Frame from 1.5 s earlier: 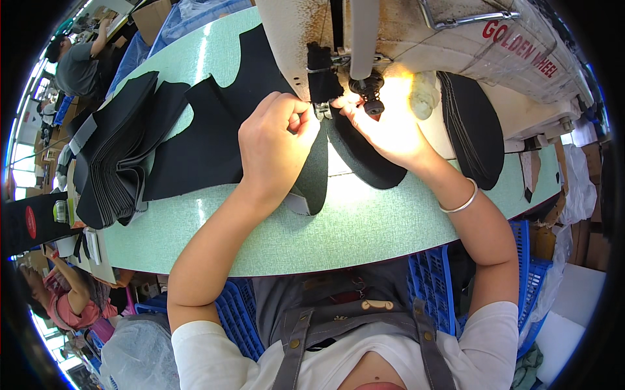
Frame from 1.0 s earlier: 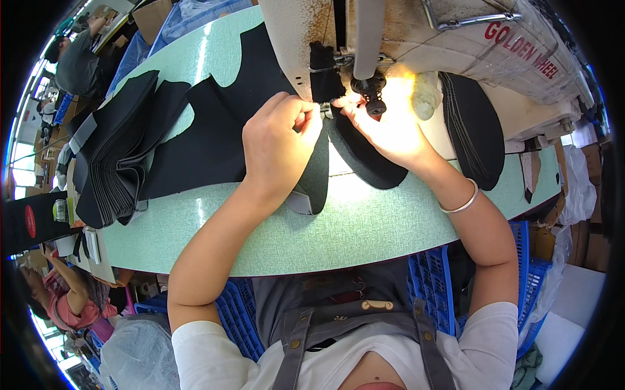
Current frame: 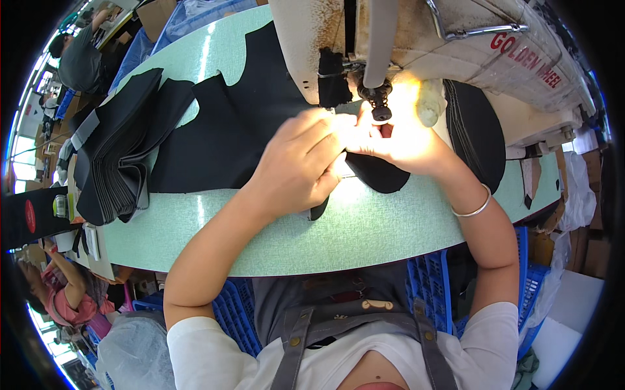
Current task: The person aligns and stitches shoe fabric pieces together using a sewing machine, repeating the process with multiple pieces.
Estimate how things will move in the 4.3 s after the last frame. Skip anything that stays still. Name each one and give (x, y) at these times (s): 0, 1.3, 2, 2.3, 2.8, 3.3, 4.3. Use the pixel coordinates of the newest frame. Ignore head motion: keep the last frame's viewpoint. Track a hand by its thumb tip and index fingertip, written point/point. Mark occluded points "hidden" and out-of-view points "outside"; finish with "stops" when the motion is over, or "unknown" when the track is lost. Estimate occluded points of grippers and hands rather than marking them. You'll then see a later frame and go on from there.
left hand: (334, 160)/(346, 141) (323, 125)/(317, 125) (323, 127)/(315, 127) (322, 125)/(315, 125) (318, 118)/(312, 120) (324, 115)/(319, 112) (322, 116)/(323, 106)
right hand: (349, 143)/(359, 140) (358, 120)/(365, 119) (358, 123)/(362, 121) (357, 121)/(360, 120) (343, 122)/(346, 121) (332, 121)/(350, 116) (345, 121)/(351, 114)

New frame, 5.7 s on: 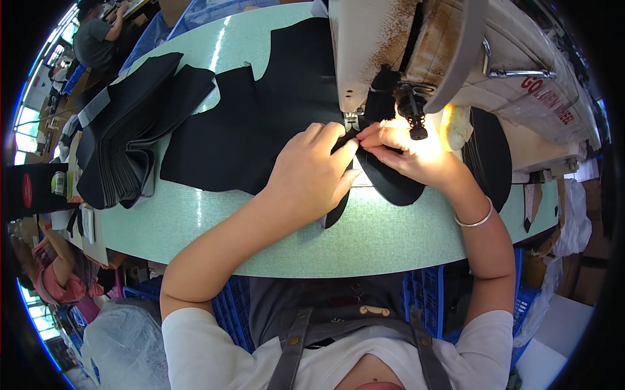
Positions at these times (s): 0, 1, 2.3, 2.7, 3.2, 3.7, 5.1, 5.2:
black fabric shoe upper: (266, 119) (266, 120) (284, 167) (286, 166) (283, 162) (284, 150) stops
black oval fabric sole piece: (391, 174) (392, 162) (390, 201) (387, 202) (385, 201) (385, 195) stops
left hand: (347, 172)/(349, 147) (344, 166)/(350, 139) (336, 209)/(336, 136) (334, 206)/(346, 145) (336, 201)/(350, 151) (321, 180)/(347, 155) (332, 178)/(315, 178) (330, 207)/(315, 184)
right hand: (371, 151)/(369, 141) (390, 124)/(396, 113) (378, 167)/(375, 140) (372, 161)/(367, 137) (370, 163)/(362, 135) (412, 135)/(415, 123) (390, 149)/(397, 130) (429, 134)/(434, 114)

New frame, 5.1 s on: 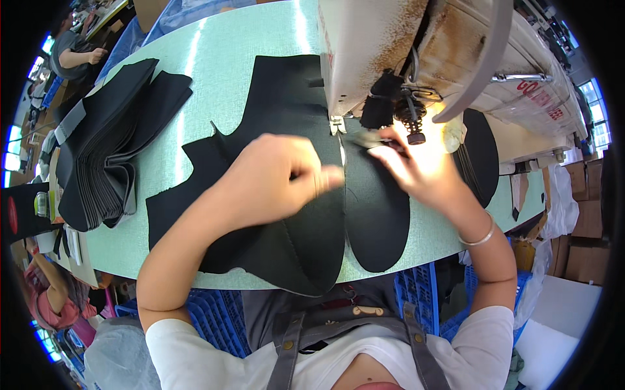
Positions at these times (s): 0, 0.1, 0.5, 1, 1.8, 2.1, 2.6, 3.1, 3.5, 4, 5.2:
black fabric shoe upper: (269, 161) (272, 158) (270, 166) (263, 144) (257, 140) (260, 132) (259, 129) (253, 114) (253, 103) (255, 95) (257, 102)
black oval fabric sole piece: (376, 200) (376, 200) (371, 203) (367, 186) (372, 182) (372, 169) (373, 161) (366, 151) (360, 144) (353, 137) (360, 133)
left hand: (321, 184)/(302, 185) (320, 213)/(303, 190) (323, 221)/(332, 147) (322, 213)/(337, 141) (294, 277)/(332, 182) (287, 274)/(334, 194) (289, 233)/(314, 234) (288, 202)/(311, 201) (292, 181)/(313, 180) (304, 164)/(316, 160) (301, 162)/(314, 160)
right hand: (378, 150)/(383, 131) (415, 133)/(420, 112) (362, 178)/(356, 150) (360, 157)/(349, 128) (360, 176)/(349, 145) (361, 152)/(345, 123) (372, 168)/(357, 147) (371, 160)/(354, 141) (370, 158)/(353, 140) (371, 150)/(355, 133) (381, 132)/(377, 122)

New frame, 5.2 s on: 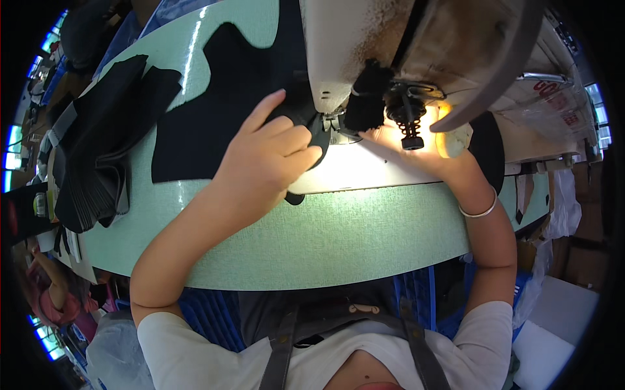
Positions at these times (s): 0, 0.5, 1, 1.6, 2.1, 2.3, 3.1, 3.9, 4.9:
black fabric shoe upper: (244, 97) (240, 93) (243, 106) (245, 110) (251, 113) (247, 111) (257, 108) (272, 108) (244, 135)
black oval fabric sole piece: (353, 129) (351, 129) (347, 133) (346, 134) (347, 134) (344, 132) (363, 140) (355, 147) (375, 133)
left hand: (291, 160)/(305, 158) (307, 150)/(313, 144) (308, 161)/(313, 154) (300, 167)/(322, 152) (317, 179)/(323, 166) (314, 180)/(327, 160) (265, 175)/(280, 167) (302, 171)/(319, 154) (406, 211)/(441, 167)
right hand: (378, 127)/(374, 116) (377, 140)/(379, 129) (366, 153)/(352, 142) (369, 166)/(347, 151) (358, 166)/(349, 151) (356, 163)/(345, 146) (384, 137)/(357, 135) (374, 175)/(355, 153) (414, 178)/(424, 164)

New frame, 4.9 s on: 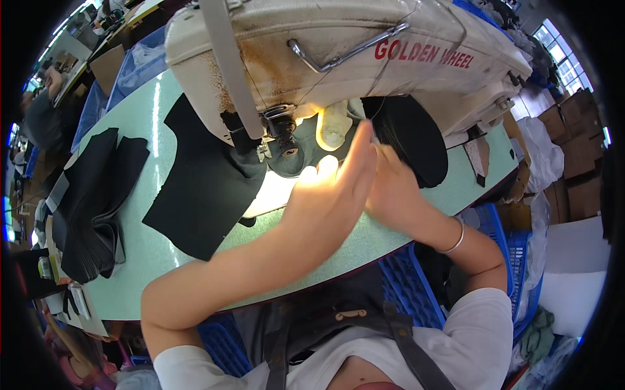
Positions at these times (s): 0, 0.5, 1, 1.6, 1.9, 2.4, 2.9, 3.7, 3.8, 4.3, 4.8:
black oval fabric sole piece: (305, 151) (303, 139) (305, 144) (306, 147) (318, 146) stops
gray stitched fabric bootie: hidden hidden hidden hidden hidden (205, 51) (140, 122) (244, 299) (214, 281) (231, 316) (261, 320)
left hand: (354, 210)/(369, 161) (338, 162)/(333, 126) (342, 157)/(343, 128) (340, 170)/(348, 139) (208, 203)/(203, 189) (254, 70)/(252, 65) (129, 114)/(135, 109) (285, 340)/(280, 306) (271, 324)/(273, 297) (257, 286)/(264, 260) (289, 313)/(297, 299)
right hand: (358, 180)/(362, 165) (391, 172)/(391, 165) (375, 133)/(389, 136) (360, 113)/(359, 84) (325, 73)/(318, 58) (390, 120)/(385, 109) (395, 112)/(391, 102) (244, 257)/(209, 251) (282, 266)/(251, 257) (291, 352)/(280, 352) (316, 338)/(316, 317)

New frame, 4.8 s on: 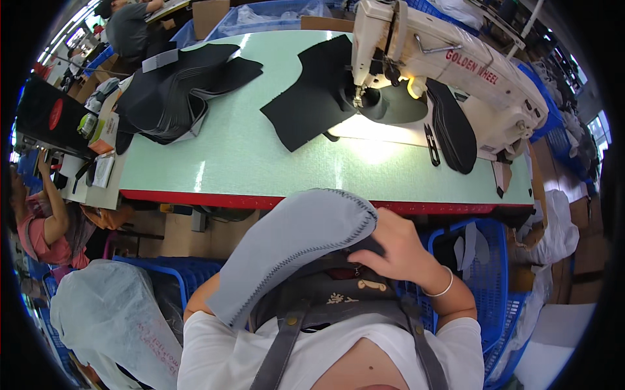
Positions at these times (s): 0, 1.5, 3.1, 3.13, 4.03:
black fabric shoe upper: (312, 96) (312, 96) (332, 94) stops
black oval fabric sole piece: (398, 105) (398, 105) (374, 119) (374, 119) (374, 112)
left hand: (307, 261)/(321, 248) (259, 122)/(305, 112) (335, 143)/(348, 129) (336, 144)/(349, 130) (340, 150)/(350, 136)
right hand: (345, 258)/(355, 234) (523, 168)/(524, 152) (382, 151)/(369, 132) (381, 151)/(368, 132) (375, 146)/(366, 128)

